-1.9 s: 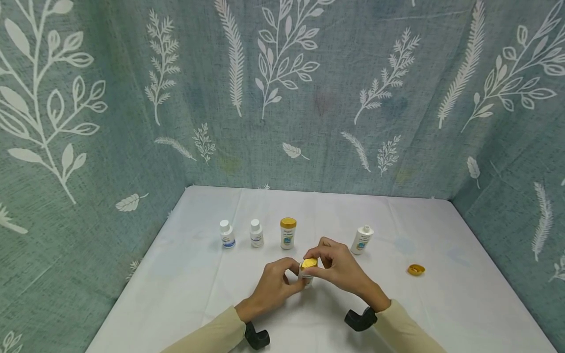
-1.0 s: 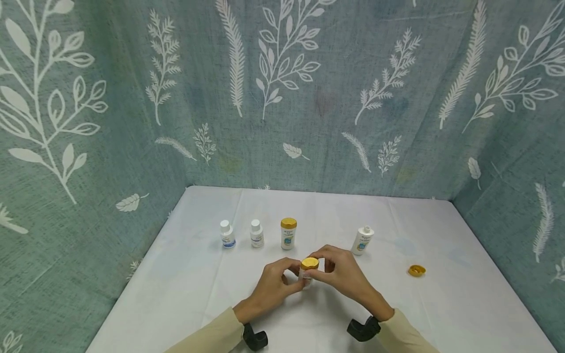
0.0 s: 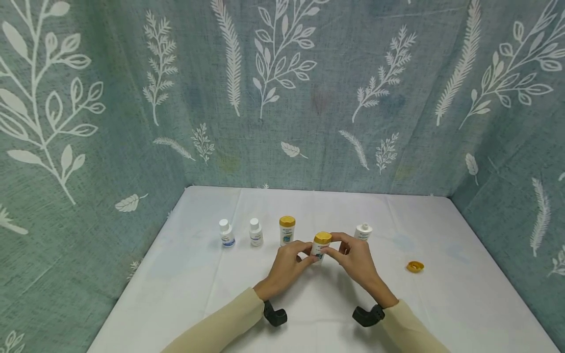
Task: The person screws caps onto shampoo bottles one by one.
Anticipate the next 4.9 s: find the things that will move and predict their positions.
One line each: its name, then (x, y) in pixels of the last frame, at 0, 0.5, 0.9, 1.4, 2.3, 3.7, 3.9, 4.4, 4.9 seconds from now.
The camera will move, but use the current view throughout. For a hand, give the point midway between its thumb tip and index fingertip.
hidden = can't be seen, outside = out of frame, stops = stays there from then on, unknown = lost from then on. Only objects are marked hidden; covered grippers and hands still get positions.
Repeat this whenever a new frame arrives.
white shampoo bottle with yellow cap: (320, 246) (324, 233) stops
left hand: (307, 251) (313, 236) (312, 234) (312, 235) (312, 238) (339, 244) (343, 242) (347, 238) (351, 237)
right hand: (313, 243) (317, 229) (317, 227) (317, 225) (319, 226) (370, 228) (366, 229) (361, 229) (359, 232)

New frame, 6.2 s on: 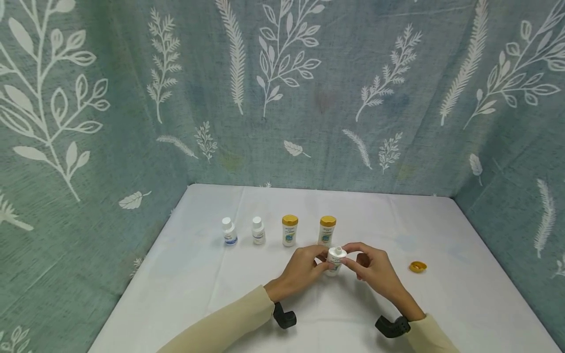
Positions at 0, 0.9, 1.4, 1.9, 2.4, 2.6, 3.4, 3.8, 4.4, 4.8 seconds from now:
white shampoo bottle: (335, 260) (310, 270) stops
yellow bottle cap: (418, 267) (418, 267) (418, 267) (418, 267) (418, 266) (418, 266) (418, 265) (416, 265) (398, 258) (384, 254)
left hand: (323, 260) (300, 268) stops
right hand: (331, 255) (305, 264) (307, 263) (338, 252) (378, 250) (389, 250) (400, 263) (401, 265) (383, 257) (369, 255)

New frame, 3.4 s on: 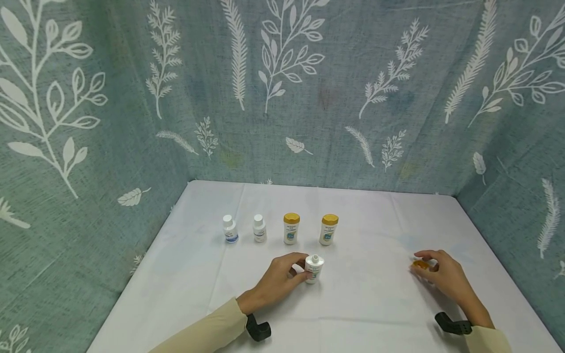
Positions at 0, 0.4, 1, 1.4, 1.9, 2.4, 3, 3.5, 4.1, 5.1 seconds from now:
yellow bottle cap: (421, 265) (419, 265) (400, 258) (387, 254) (371, 249) (361, 247) (347, 248) (334, 249) (321, 253) (316, 257)
right hand: (402, 262) (403, 264) (385, 256) (371, 254) (355, 250) (344, 248) (330, 249) (321, 249) (309, 253) (303, 259)

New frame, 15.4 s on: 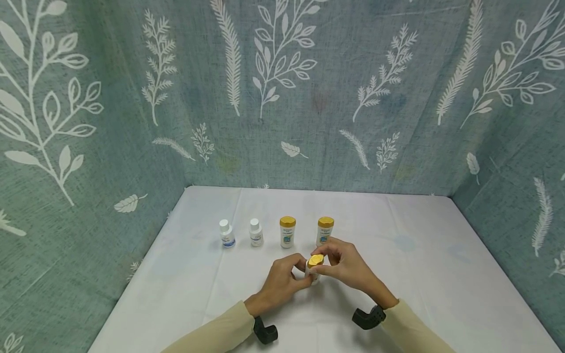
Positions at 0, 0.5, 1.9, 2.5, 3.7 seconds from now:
white shampoo bottle: (313, 272) (313, 272) (323, 261) (350, 245) (362, 235)
yellow bottle cap: (316, 260) (316, 259) (326, 250) (354, 235) (367, 224)
left hand: (301, 272) (301, 272) (311, 265) (337, 248) (350, 238)
right hand: (301, 262) (301, 261) (316, 252) (345, 237) (356, 226)

